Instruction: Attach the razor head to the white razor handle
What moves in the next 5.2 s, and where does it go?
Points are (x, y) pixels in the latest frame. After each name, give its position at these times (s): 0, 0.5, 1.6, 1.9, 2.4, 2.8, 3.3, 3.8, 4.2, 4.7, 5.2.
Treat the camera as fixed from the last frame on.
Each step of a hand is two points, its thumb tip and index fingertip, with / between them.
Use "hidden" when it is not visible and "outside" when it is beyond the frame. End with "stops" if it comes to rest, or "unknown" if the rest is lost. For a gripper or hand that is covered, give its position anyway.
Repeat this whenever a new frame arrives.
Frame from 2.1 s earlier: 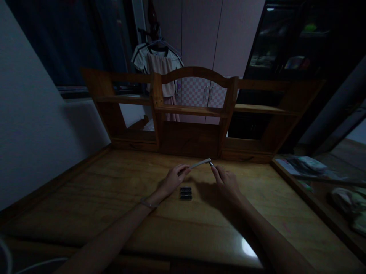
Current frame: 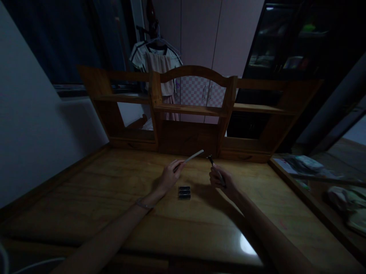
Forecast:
pale toothbrush: (188, 160) (192, 164) (189, 161) (191, 164) (191, 164) stops
left hand: (184, 165)/(186, 163) (188, 169)/(191, 167) (186, 166)/(188, 166) (188, 168)/(190, 167) (188, 168)/(190, 168) (188, 169)/(191, 168) (188, 169)/(191, 168) (189, 169)/(192, 168) (189, 169)/(192, 170) stops
right hand: (213, 166)/(218, 176) (209, 169)/(216, 177) (210, 168)/(216, 180) (210, 170)/(215, 182) (209, 171)/(215, 182) (209, 172)/(215, 182) (209, 171)/(215, 182) (209, 172)/(215, 183) (209, 171)/(217, 182) stops

